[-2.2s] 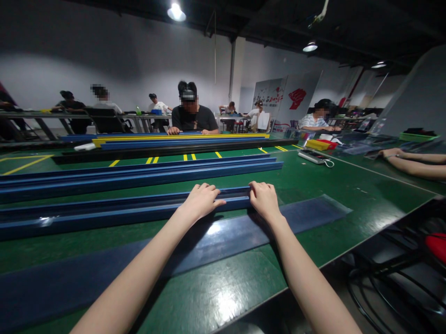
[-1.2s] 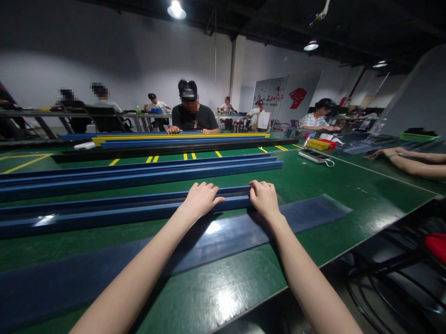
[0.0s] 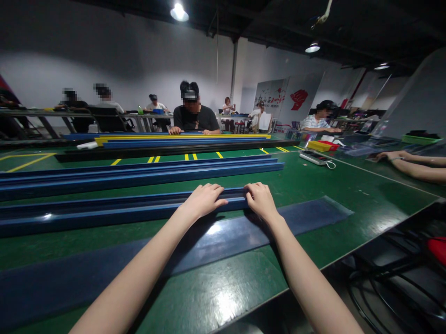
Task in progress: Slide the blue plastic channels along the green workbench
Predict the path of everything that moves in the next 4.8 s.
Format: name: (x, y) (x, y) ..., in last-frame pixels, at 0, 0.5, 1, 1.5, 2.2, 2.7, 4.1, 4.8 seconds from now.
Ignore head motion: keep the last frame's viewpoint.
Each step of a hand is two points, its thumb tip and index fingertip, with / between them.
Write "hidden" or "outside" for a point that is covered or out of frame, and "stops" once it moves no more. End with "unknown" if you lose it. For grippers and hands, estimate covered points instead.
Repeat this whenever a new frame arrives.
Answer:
long blue plastic channel: (137, 210) (138, 210) (137, 210) (139, 209) (149, 206) stops
left hand: (228, 202)/(224, 192) (228, 204)/(223, 196) (229, 205)/(225, 195) (231, 209)/(229, 197) (230, 206)/(231, 195) (231, 206)/(232, 196) (224, 204)/(233, 196) (224, 205)/(235, 198)
right hand: (248, 193)/(244, 191) (250, 192)/(244, 189) (248, 191)/(245, 191) (270, 183)/(264, 188) (269, 187)/(265, 198) (268, 188)/(265, 203) (263, 188)/(263, 193) (264, 190)/(263, 193)

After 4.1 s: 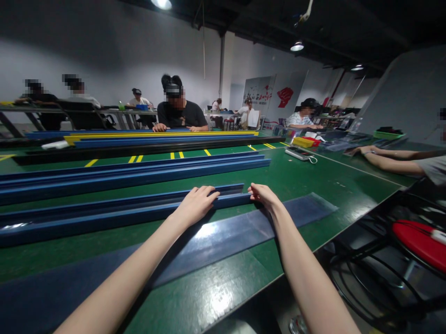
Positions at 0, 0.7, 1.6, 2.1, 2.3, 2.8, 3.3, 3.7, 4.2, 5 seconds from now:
left hand: (210, 203)/(219, 194) (211, 204)/(221, 196) (212, 205)/(217, 198) (211, 204)/(218, 198) (211, 204)/(217, 198) (212, 205)/(216, 201) (216, 206)/(217, 201) (216, 205)/(216, 202) (216, 205)/(215, 199) (216, 205)/(213, 204)

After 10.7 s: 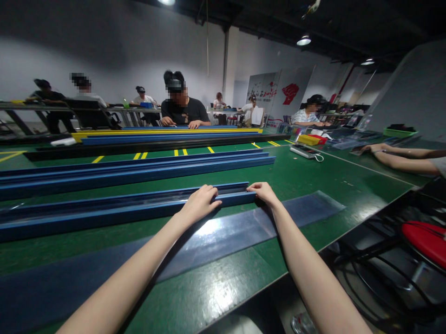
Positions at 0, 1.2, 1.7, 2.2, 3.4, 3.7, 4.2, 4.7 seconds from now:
left hand: (221, 202)/(216, 200) (220, 202)/(214, 201) (208, 204)/(208, 203) (198, 206)/(198, 203) (209, 205)/(206, 203) (209, 205)/(207, 203) stops
right hand: (247, 189)/(247, 191) (254, 181)/(251, 184) (228, 201)/(230, 198) (222, 200)/(224, 200) (242, 196)/(242, 195) (237, 199)/(237, 195) (237, 199)/(234, 193) (237, 199)/(234, 192)

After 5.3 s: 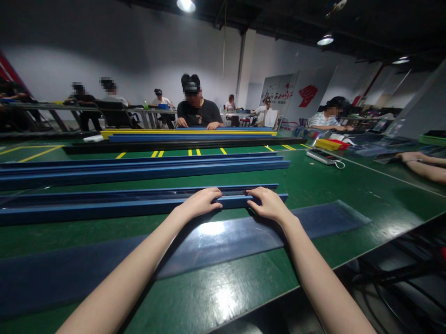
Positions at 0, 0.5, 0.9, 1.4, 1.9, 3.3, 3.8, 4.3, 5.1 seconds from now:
right hand: (249, 202)/(246, 194) (247, 200)/(251, 199) (247, 200)/(254, 199) stops

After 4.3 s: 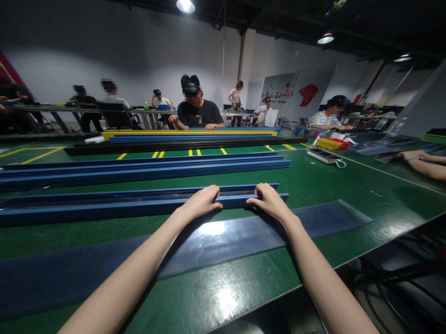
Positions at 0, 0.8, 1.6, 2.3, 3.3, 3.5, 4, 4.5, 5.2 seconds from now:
right hand: (247, 200)/(257, 198) (246, 201)/(256, 198) (246, 201)/(257, 198) (236, 203)/(240, 200) (257, 197)/(260, 199) (257, 198)/(260, 199) (246, 200)/(255, 199) (235, 201)/(239, 200) (239, 198)/(244, 199)

